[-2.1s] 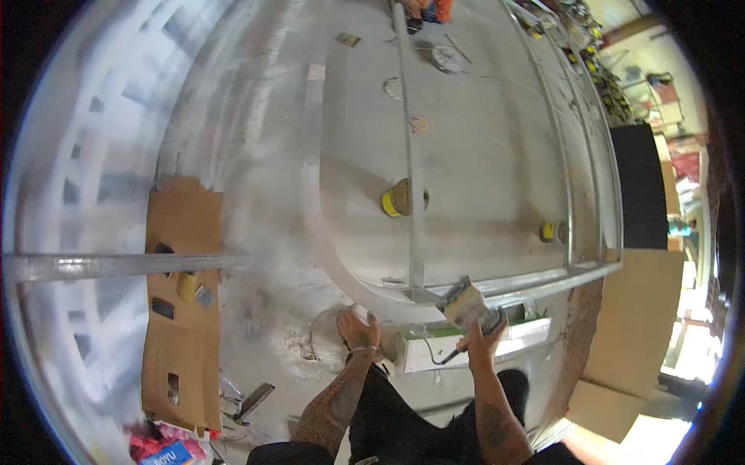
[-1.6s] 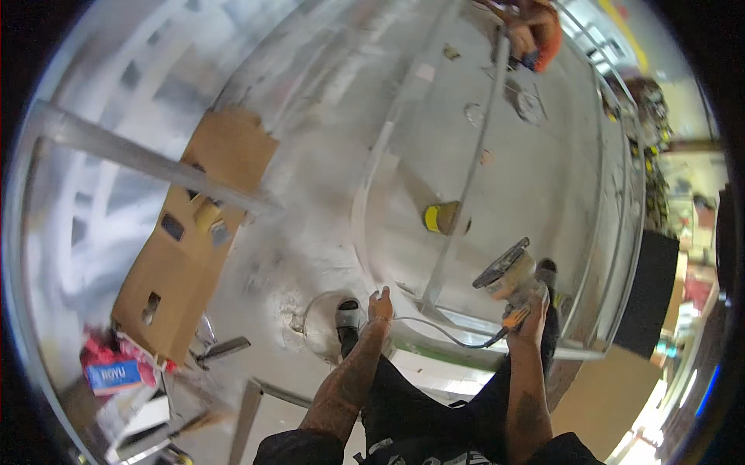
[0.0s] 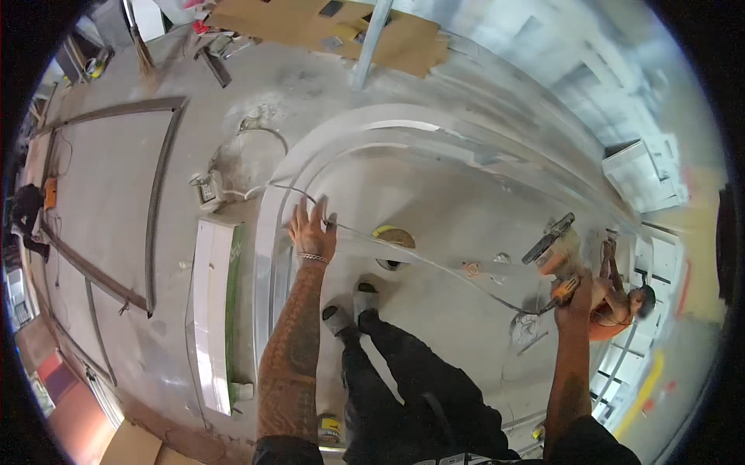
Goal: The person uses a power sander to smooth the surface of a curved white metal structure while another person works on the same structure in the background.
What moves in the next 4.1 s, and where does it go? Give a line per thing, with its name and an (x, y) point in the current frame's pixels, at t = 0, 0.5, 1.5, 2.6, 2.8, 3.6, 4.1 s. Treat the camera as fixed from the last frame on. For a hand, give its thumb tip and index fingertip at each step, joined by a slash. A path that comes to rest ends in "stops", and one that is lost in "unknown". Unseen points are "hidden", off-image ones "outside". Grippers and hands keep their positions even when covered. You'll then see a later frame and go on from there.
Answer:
orange and gray corded power sander: (559, 252) (595, 233) (566, 149) (562, 132) (564, 136) (568, 130) (563, 138)
left hand: (336, 214)/(317, 189) (398, 231)/(397, 216) (272, 220)/(247, 213) (246, 202)/(219, 196) (239, 199)/(216, 199) (262, 189)/(235, 186) (258, 202)/(229, 197)
right hand: (585, 263)/(576, 261) (604, 239)/(620, 234) (572, 136)/(583, 122) (563, 121)/(573, 119) (572, 124)/(572, 120) (575, 117)/(582, 100) (562, 124)/(568, 112)

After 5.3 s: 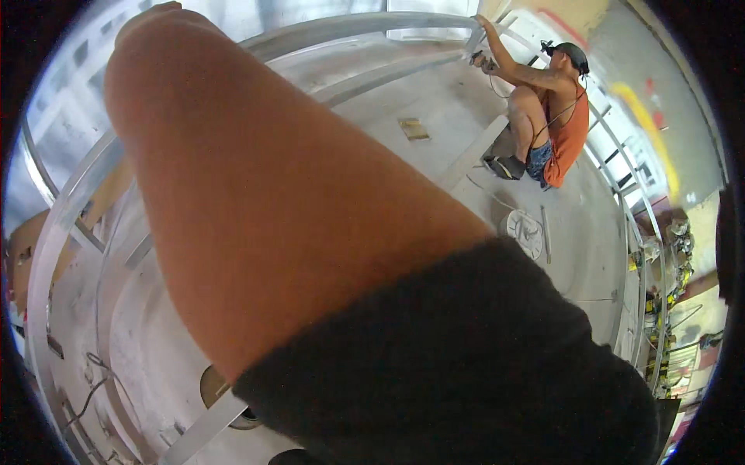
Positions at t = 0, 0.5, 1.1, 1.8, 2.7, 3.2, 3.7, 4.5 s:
orange and gray corded power sander: hidden (189, 54) (204, 50) (237, 26) (210, 48) (233, 41) (223, 63) (214, 96)
right hand: (174, 32)/(187, 24) (176, 30)/(190, 23) (176, 33)/(187, 25) (217, 11)/(232, 8) (185, 36)/(190, 28) (227, 36)/(230, 13) (212, 74)/(257, 24) (205, 112)/(248, 78)

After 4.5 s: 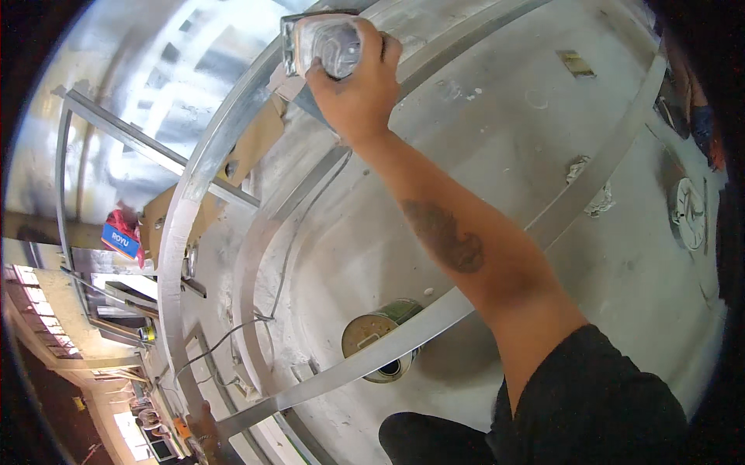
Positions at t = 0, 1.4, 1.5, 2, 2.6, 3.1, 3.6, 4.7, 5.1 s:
orange and gray corded power sander: (322, 45) (330, 36) (337, 32) (339, 29) (336, 47) (327, 46) (339, 45) (329, 50) (322, 55)
right hand: (318, 64)/(358, 19) (328, 64)/(344, 6) (336, 57)/(361, 1) (343, 50)/outside (337, 66)/(359, 15) (329, 74)/(341, 24) (337, 73)/(351, 22) (332, 80)/(334, 31) (330, 87)/(320, 35)

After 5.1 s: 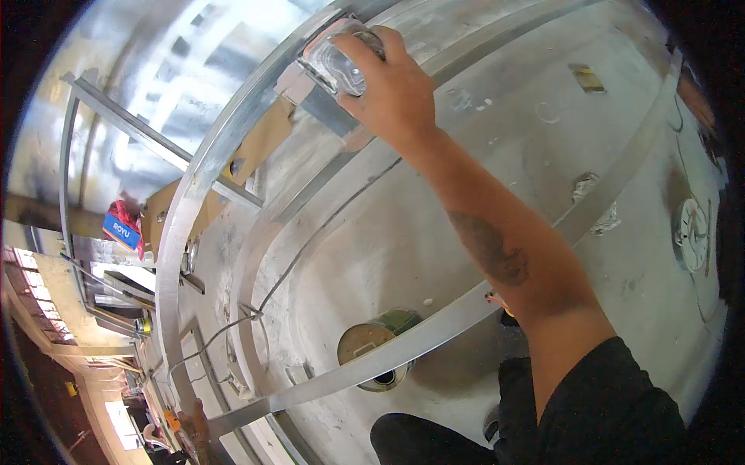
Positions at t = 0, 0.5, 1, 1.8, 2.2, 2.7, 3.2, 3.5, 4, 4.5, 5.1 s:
orange and gray corded power sander: (338, 57) (358, 22) (339, 24) (355, 36) (357, 47) (345, 52) (352, 51) (343, 55) (329, 58) stops
right hand: (344, 90)/(336, 36) (368, 9)/outside (345, 3)/outside (356, 57)/(385, 0) (356, 68)/(380, 17) (355, 83)/(351, 36) (363, 85)/(354, 38) (356, 90)/(343, 42) (337, 92)/(329, 44) (343, 99)/(332, 53) (339, 101)/(330, 56)

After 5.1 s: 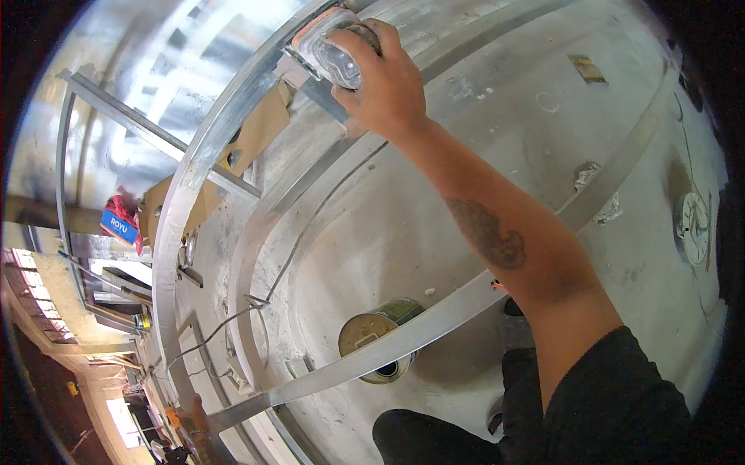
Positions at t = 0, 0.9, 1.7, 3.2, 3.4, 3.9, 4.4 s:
orange and gray corded power sander: (329, 46) (347, 50) (382, 18) (333, 44) (330, 49) (334, 45) (363, 29)
right hand: (337, 85)/(328, 38) (353, 86)/(350, 37) (382, 34)/outside (337, 80)/(338, 30) (336, 87)/(331, 36) (336, 79)/(337, 27) (362, 47)/outside

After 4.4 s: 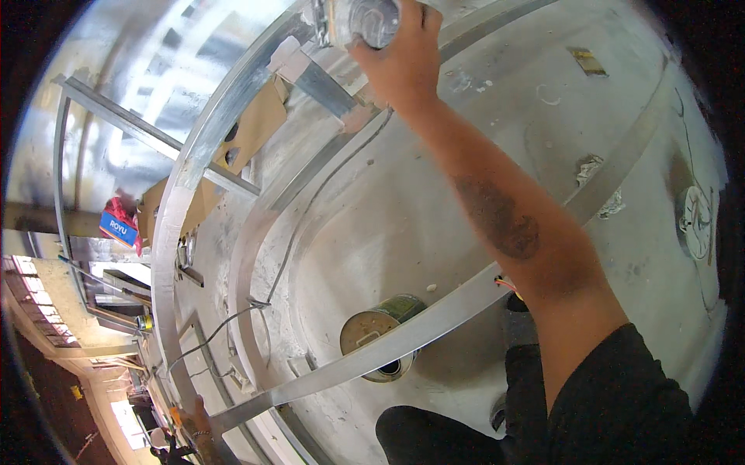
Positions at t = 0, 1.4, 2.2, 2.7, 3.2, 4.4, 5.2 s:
orange and gray corded power sander: (360, 21) (303, 69) (310, 66) (305, 68) (305, 62) (302, 64) (300, 53)
right hand: (359, 40)/outside (314, 112)/(297, 68) (319, 107)/(304, 62) (315, 107)/(298, 65) (314, 102)/(297, 59) (317, 104)/(298, 57) (310, 94)/(293, 47)

